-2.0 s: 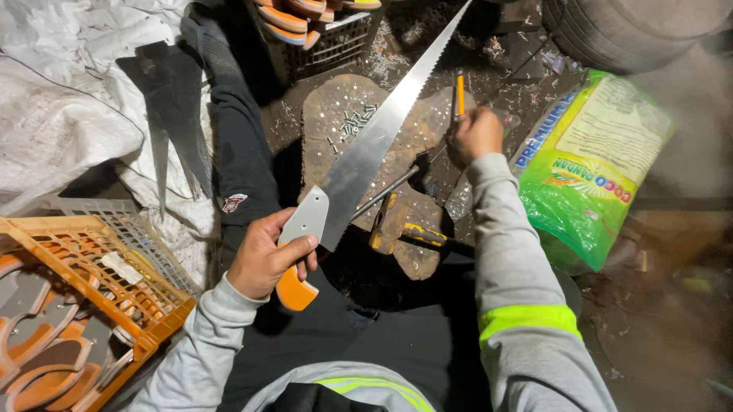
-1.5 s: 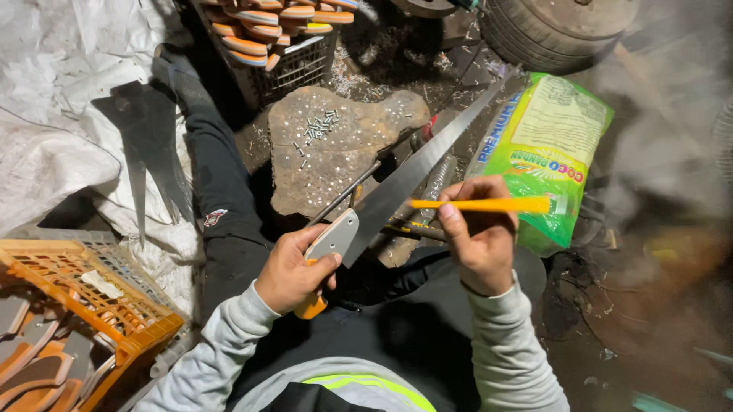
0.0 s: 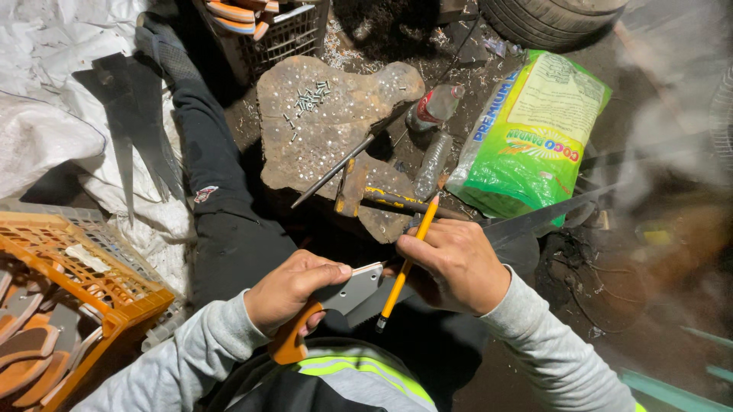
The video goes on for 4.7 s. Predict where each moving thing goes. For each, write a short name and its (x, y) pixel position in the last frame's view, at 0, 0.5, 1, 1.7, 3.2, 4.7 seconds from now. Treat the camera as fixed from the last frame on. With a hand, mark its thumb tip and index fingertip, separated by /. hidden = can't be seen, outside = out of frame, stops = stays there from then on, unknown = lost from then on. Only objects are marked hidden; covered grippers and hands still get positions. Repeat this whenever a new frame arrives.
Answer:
steel saw blade: (504, 232) (500, 227) (442, 246) (416, 250) (383, 236) (523, 234)
orange and gray saw handle: (321, 303) (322, 301) (220, 296) (31, 356) stops
orange and gray saw handle: hidden hidden hidden hidden (295, 214) (351, 255)
yellow pencil: (409, 262) (407, 254) (439, 217) (421, 227) (393, 215) (434, 233)
left hand: (344, 270)/(355, 298) (346, 264)/(357, 293) (229, 257)/(245, 268) outside (300, 206)/(310, 173) (342, 264)/(363, 226)
right hand: (399, 275)/(407, 252) (388, 267)/(412, 248) (431, 230)/(428, 206) (409, 235)/(420, 223) (366, 220)/(401, 213) (407, 238)/(431, 228)

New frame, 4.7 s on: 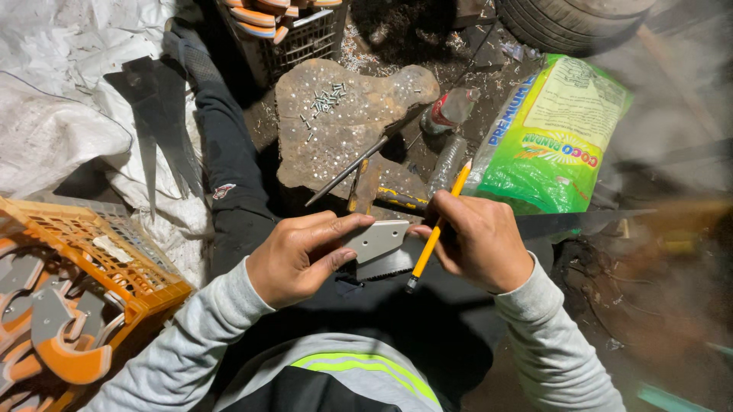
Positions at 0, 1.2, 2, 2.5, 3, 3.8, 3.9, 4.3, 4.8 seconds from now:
steel saw blade: (527, 227) (524, 234) (540, 247) (540, 244) (439, 243) (468, 211) (468, 211) (464, 209) (457, 203)
orange and gray saw handle: (357, 246) (355, 252) (363, 269) (363, 267) (338, 261) (341, 257) stops
yellow pencil: (439, 227) (434, 234) (445, 252) (444, 248) (481, 219) (433, 241) (426, 240) (421, 251) (443, 240)
left hand: (349, 254)/(369, 218) (348, 258)/(364, 226) (348, 280)/(369, 240) (348, 279)/(367, 239) (356, 269)/(375, 251) (356, 264)/(375, 245) (357, 264)/(376, 247) (356, 262)/(373, 245) (357, 258)/(376, 241)
right hand: (412, 231)/(436, 221) (408, 239)/(433, 227) (417, 259)/(449, 243) (417, 255)/(448, 238) (449, 211)/(456, 168) (401, 240)/(411, 230) (397, 242)/(406, 232) (394, 251)/(403, 240) (401, 242)/(400, 235)

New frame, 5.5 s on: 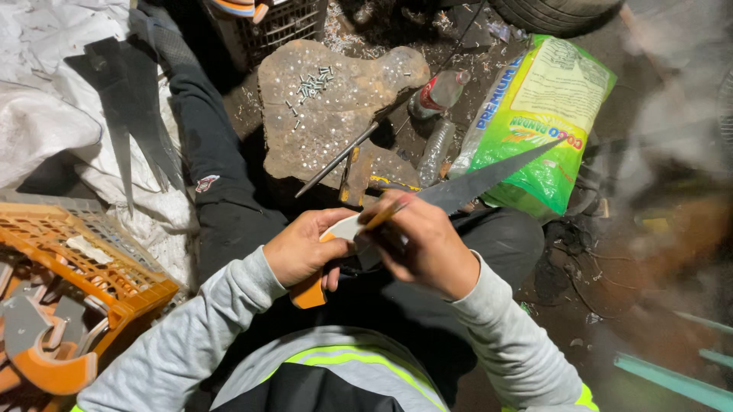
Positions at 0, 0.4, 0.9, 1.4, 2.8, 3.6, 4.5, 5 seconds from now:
steel saw blade: (449, 196) (451, 200) (409, 233) (411, 247) (393, 243) (395, 244) (441, 205) (383, 115)
orange and gray saw handle: (332, 243) (331, 244) (298, 237) (330, 297) (334, 306) (333, 309) (279, 94) (311, 57)
yellow pencil: (386, 214) (393, 248) (440, 225) (472, 226) (451, 235) (426, 238) (489, 227) (425, 171)
left hand: (355, 249)/(372, 230) (351, 251)/(370, 230) (309, 238)/(333, 204) (366, 247)/(371, 269) (368, 251)/(371, 271) (366, 253)/(372, 269) (283, 85)/(280, 78) (334, 123)/(333, 117)
right hand: (373, 247)/(373, 232) (370, 252)/(372, 231) (420, 208)/(433, 208) (434, 213)/(425, 206) (395, 228)/(397, 223) (374, 229)/(377, 224) (465, 214)/(462, 216) (407, 152)/(410, 143)

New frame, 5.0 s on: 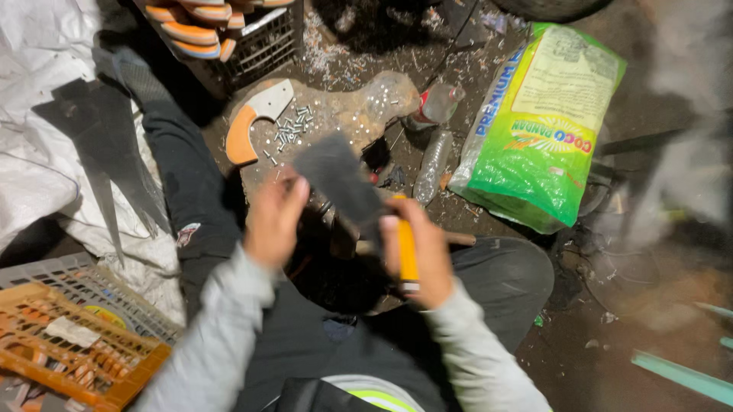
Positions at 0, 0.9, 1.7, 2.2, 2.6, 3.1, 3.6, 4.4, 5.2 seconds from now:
steel saw blade: (349, 195) (274, 222) (286, 227) stops
yellow pencil: (407, 246) (364, 100) stops
yellow-handled hammer: (361, 244) (361, 244) (374, 234) (407, 193) (391, 210) (391, 206) (391, 205) (414, 198) (376, 180)
long steel punch: (321, 218) (321, 218) (344, 186) (272, 143) (262, 138) (251, 144) (252, 144) (312, 168) (317, 199)
left hand: (302, 182)/(302, 168) (268, 221)/(258, 219) (360, 184)/(341, 178) (249, 78)/(259, 107) (225, 79)/(241, 133) (206, 94)/(226, 142) (208, 93)/(228, 141) (330, 143)/(326, 165) (341, 159)/(345, 153)
right hand: (387, 216)/(390, 201) (369, 114)/(377, 102) (396, 250)/(404, 233) (406, 228)/(406, 222) (390, 237)/(401, 236) (388, 235)/(398, 231) (388, 234)/(399, 234) (418, 234)/(414, 217) (390, 198)/(413, 200)

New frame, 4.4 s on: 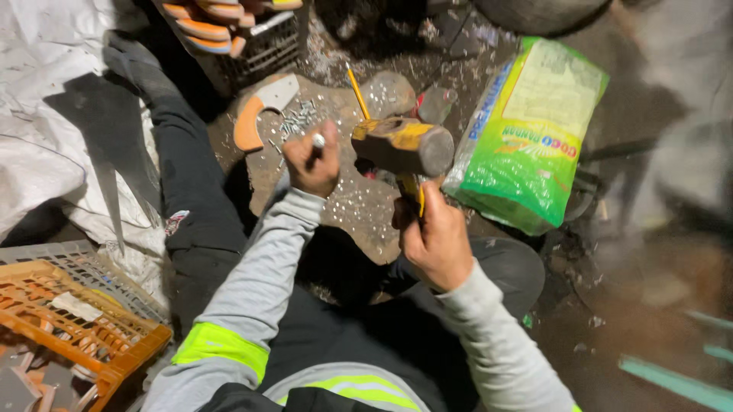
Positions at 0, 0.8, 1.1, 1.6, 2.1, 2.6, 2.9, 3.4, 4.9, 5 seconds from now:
steel saw blade: (273, 200) (273, 200) (273, 200) (273, 200) (273, 200) (273, 200) (273, 200) (273, 200) (260, 222) (261, 221)
yellow-handled hammer: (410, 166) (386, 143) (457, 194) (382, 228) (370, 201) (373, 207) (436, 146) (442, 154) (381, 277) (381, 277)
long steel punch: (316, 151) (326, 172) (291, 123) (299, 133) (258, 146) (289, 129) (331, 151) (335, 141) (232, 230) (233, 230)
left hand: (333, 131)/(329, 152) (344, 138)/(347, 136) (307, 98)/(308, 133) (317, 116)/(303, 147) (250, 100)/(263, 139) (304, 103)/(307, 137) (348, 129)/(338, 155) (350, 124)/(336, 149) (255, 235)/(243, 223) (257, 234)/(245, 223)
right hand: (414, 208)/(410, 193) (388, 173)/(409, 177) (461, 237)/(463, 249) (382, 252)/(392, 259) (372, 222)/(383, 231) (374, 226)/(389, 238) (446, 204)/(452, 186) (451, 209)/(451, 210) (385, 301)/(400, 314) (384, 302)/(399, 315)

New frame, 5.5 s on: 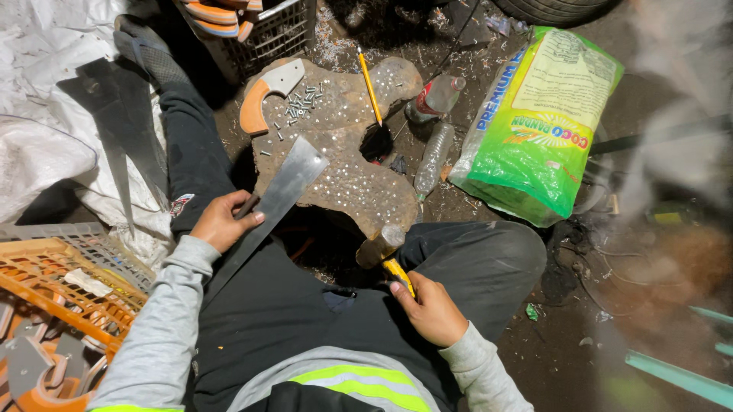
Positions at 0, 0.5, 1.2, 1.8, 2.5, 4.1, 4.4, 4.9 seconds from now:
steel saw blade: (275, 204) (282, 192) (282, 192) (282, 192) hidden (296, 187) (296, 187) (281, 174)
yellow-handled hammer: (389, 261) (390, 259) (394, 256) (393, 93) (461, 145) (374, 142) (402, 166) (384, 198)
long steel punch: (242, 212) (220, 171) (307, 100) (344, 124) (317, 90) (249, 231) (249, 231) hidden
left hand: (262, 217)/(257, 209) (237, 159)/(227, 166) (314, 64)/(317, 97) (361, 101)/(362, 110) (340, 68)/(340, 106) (292, 214)/(311, 183) (289, 220)/(311, 183) (265, 196)/(263, 169)
right hand: (392, 284)/(406, 296) (395, 284)/(403, 291) (399, 277)/(408, 288) (395, 129)/(414, 136) (465, 188)/(466, 197) (372, 162)/(383, 160) (399, 190)/(403, 201) (377, 216)/(378, 225)

